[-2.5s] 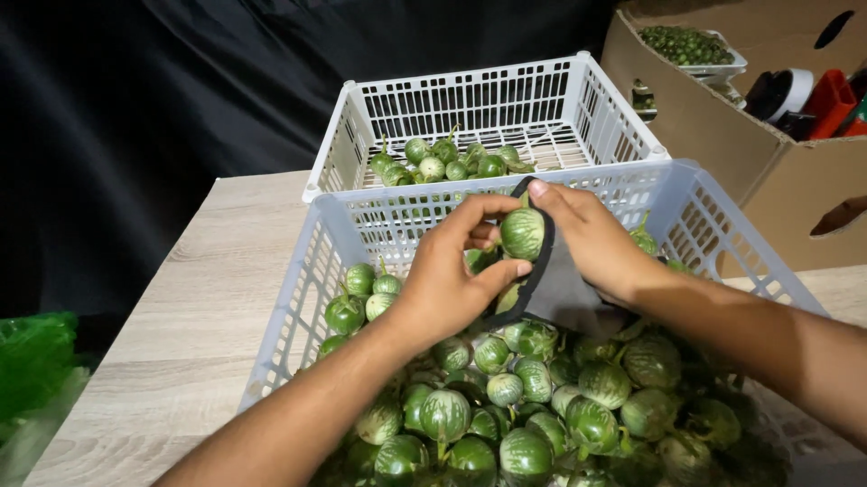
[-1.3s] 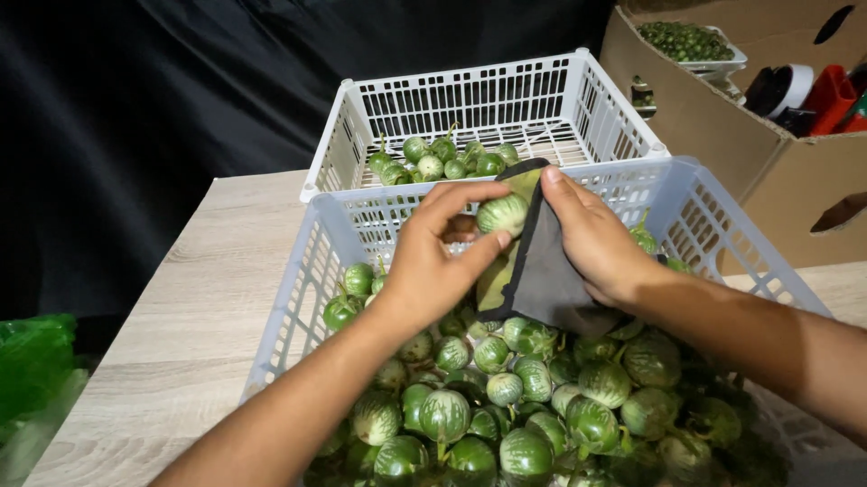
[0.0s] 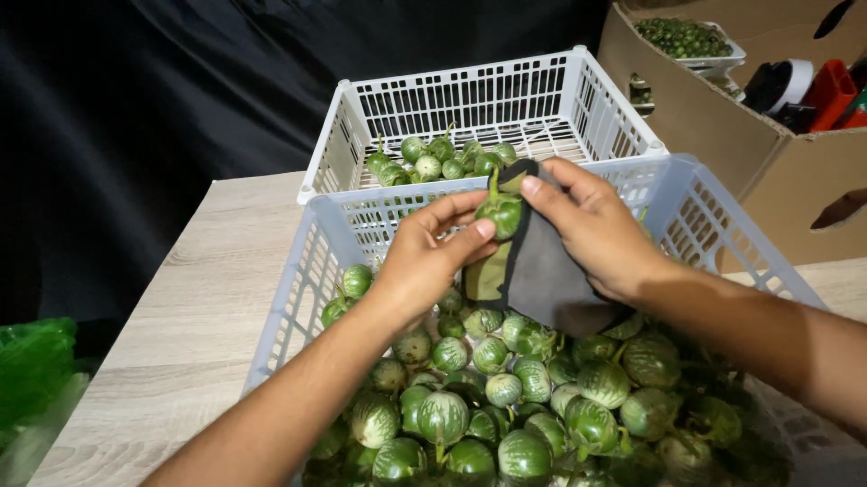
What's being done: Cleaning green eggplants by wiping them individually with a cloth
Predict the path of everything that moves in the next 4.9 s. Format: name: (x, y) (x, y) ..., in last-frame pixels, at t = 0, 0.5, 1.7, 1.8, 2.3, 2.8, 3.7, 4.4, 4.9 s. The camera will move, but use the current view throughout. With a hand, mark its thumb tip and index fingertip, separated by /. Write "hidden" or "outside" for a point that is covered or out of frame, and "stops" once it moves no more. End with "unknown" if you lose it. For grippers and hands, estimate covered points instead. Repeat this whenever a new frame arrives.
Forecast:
gray and green cloth: (539, 264) (540, 279) (547, 279) (544, 276) (556, 285) (545, 284) (538, 277) (550, 287) (557, 284)
small round green eggplant: (499, 215) (489, 218) (504, 234) (493, 226) (514, 242) (490, 224) (478, 221) (493, 238) (494, 240)
left hand: (491, 220)/(483, 192) (498, 249)/(480, 203) (497, 243)/(496, 197) (481, 233)/(485, 198) (521, 267)/(507, 217) (503, 250)/(488, 199) (484, 220)/(471, 201) (505, 250)/(481, 221) (511, 262)/(481, 222)
right hand: (520, 182)/(516, 183) (519, 201)/(510, 192) (525, 190)/(520, 199) (523, 186)/(518, 187) (525, 194)/(518, 199) (500, 218)/(497, 190) (525, 185)/(499, 181) (520, 207)/(511, 197) (516, 209)/(508, 190)

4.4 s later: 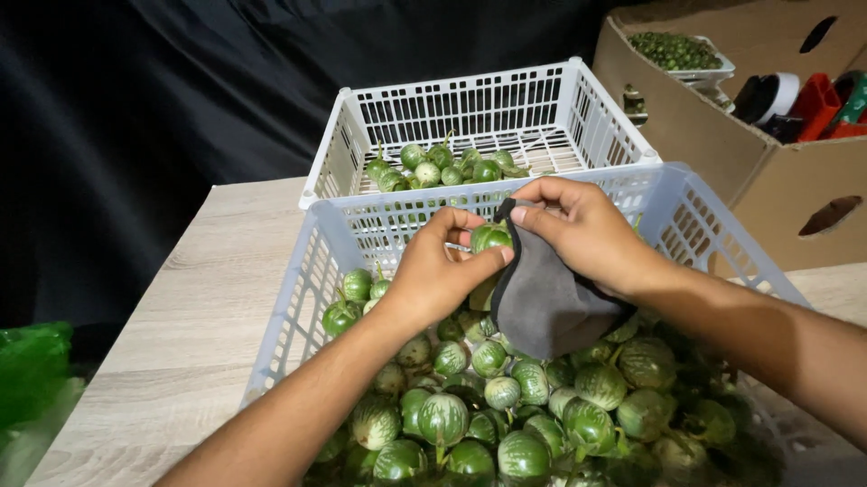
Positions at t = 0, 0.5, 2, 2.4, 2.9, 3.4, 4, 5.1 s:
gray and green cloth: (546, 291) (553, 288) (548, 299) (543, 305) (552, 288) (547, 302) (535, 310) (541, 298)
small round green eggplant: (490, 242) (491, 244) (504, 243) (483, 222) (470, 215) (508, 240) (491, 230) (505, 220)
left hand: (502, 254)/(478, 226) (508, 265)/(478, 226) (518, 268)/(488, 227) (493, 236)/(464, 216) (482, 238)/(471, 192) (529, 270)/(502, 222) (514, 255)/(491, 217) (518, 248)/(496, 198)
right hand: (516, 212)/(508, 202) (513, 214)/(505, 195) (521, 211)/(517, 204) (509, 226)/(507, 212) (540, 210)/(538, 208) (520, 218)/(509, 205) (507, 231)/(499, 221) (527, 198)/(521, 195)

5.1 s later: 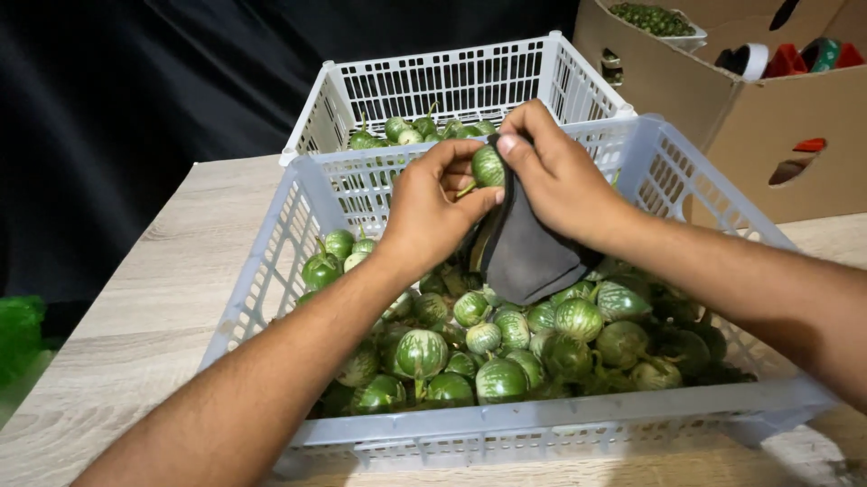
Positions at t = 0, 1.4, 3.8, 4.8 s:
gray and green cloth: (526, 241) (552, 218) (520, 244) (529, 219)
small round green eggplant: (489, 166) (434, 110) hidden hidden
left hand: (502, 193)/(480, 145) (433, 128)/(431, 102) unknown
right hand: (510, 138)/(504, 138) (482, 339)/(482, 316) (492, 182)/(483, 181) (499, 154)/(514, 140)

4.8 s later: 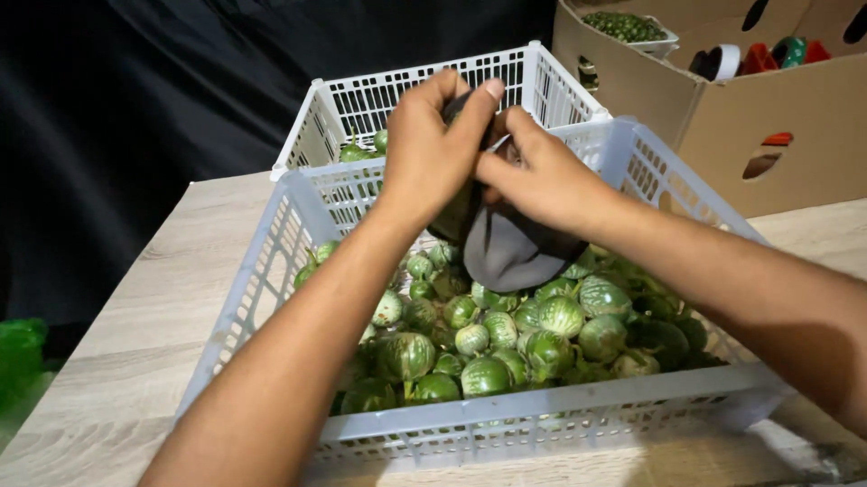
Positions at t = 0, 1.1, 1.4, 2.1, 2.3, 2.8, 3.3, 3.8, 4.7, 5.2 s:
gray and green cloth: (504, 223) (555, 170) (560, 184) (571, 137) (573, 137) (528, 203) (514, 231) (542, 212) (532, 213) (514, 231)
round striped green eggplant: hidden (563, 266) (563, 266) (573, 267) (524, 201) (467, 161) (483, 165) (499, 170) (494, 172) (479, 172)
left hand: (491, 84)/(457, 126) (453, 369)/(428, 326) (514, 307)/(484, 297) (574, 293)/(570, 248) (508, 193)/(524, 200) (473, 164)/(468, 158) (467, 187)/(470, 171) (511, 203)/(495, 161) (495, 198)/(487, 164) (495, 193)/(477, 167)
right hand: (473, 163)/(488, 150) (562, 69)/(563, 78) (553, 86)/(574, 90) (607, 40)/(603, 50) (608, 35)/(595, 50) (511, 108)/(492, 141) (474, 165)/(476, 143) (518, 125)/(517, 155) (511, 126)/(502, 158) (484, 152)/(474, 139)

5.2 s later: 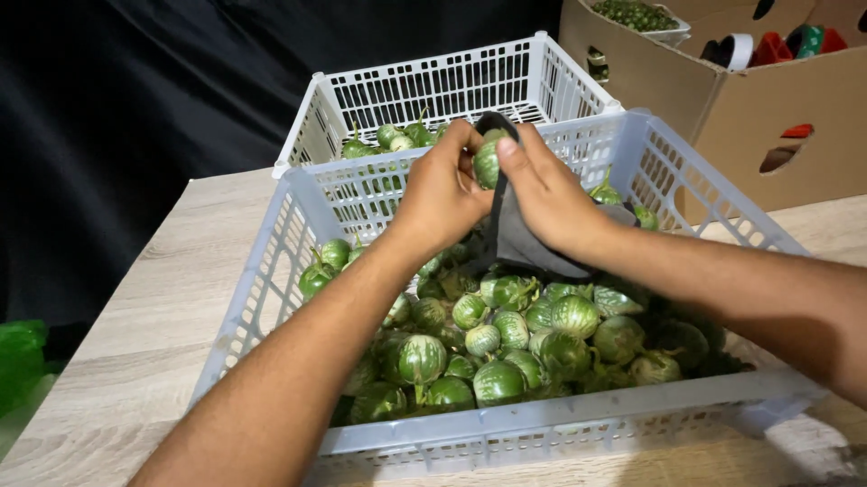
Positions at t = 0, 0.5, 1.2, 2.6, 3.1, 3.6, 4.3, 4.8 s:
gray and green cloth: (528, 223) (543, 210) (528, 210) (548, 211) (526, 212) (541, 207) (552, 219) (538, 228)
round striped green eggplant: (492, 162) (512, 171) (500, 153) (510, 164) (483, 156) (502, 147) (509, 169) (493, 165)
left hand: (507, 184)/(488, 157) (502, 201)/(513, 138) (496, 132)/(487, 128) (513, 189)/(512, 131) (499, 172)/(480, 128) (499, 164)/(488, 121) (508, 193)/(514, 133) (503, 185)/(496, 140)
right hand: (499, 141)/(486, 128) (522, 116)/(507, 141) (519, 119)/(503, 126) (531, 126)/(520, 133) (500, 138)/(479, 127) (532, 118)/(510, 119) (532, 126)/(514, 139) (521, 140)/(504, 145)

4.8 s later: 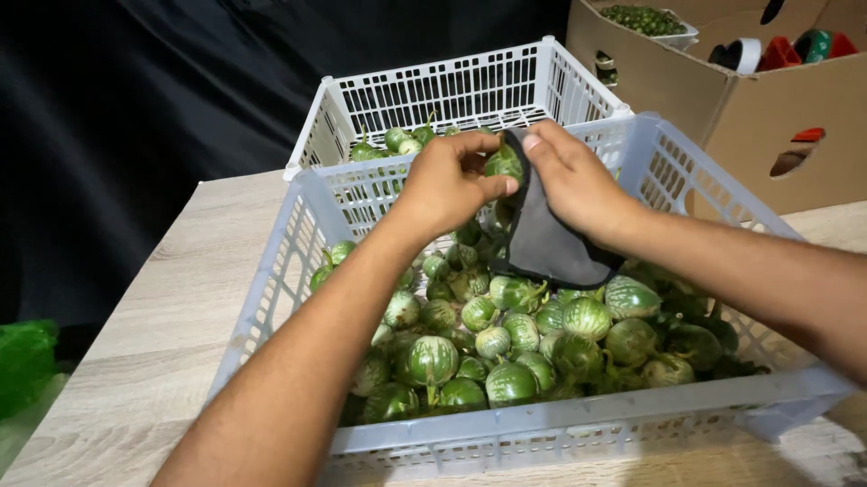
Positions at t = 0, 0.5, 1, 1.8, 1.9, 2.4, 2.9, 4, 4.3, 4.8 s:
gray and green cloth: (547, 230) (549, 219) (552, 226) (560, 236) (562, 236) (556, 233) (547, 234) (545, 207) stops
round striped green eggplant: (503, 168) (509, 156) (517, 171) (514, 187) (515, 189) (513, 186) (498, 173) (478, 140) (486, 162) (488, 177)
left hand: (513, 188)/(506, 143) (498, 166)/(490, 143) (510, 195)/(518, 138) (525, 221)/(514, 152) (524, 224)/(515, 146) (516, 212)/(514, 162) (511, 191)/(500, 133) (497, 150)/(469, 129) (505, 184)/(484, 157) (506, 190)/(482, 176)
right hand: (531, 143)/(513, 148) (540, 126)/(513, 145) (532, 140)/(511, 153) (531, 141)/(523, 170) (533, 142)/(524, 170) (532, 145)/(516, 165) (527, 151)/(518, 172) (529, 115)/(516, 153) (514, 148)/(506, 138) (506, 156)/(515, 142)

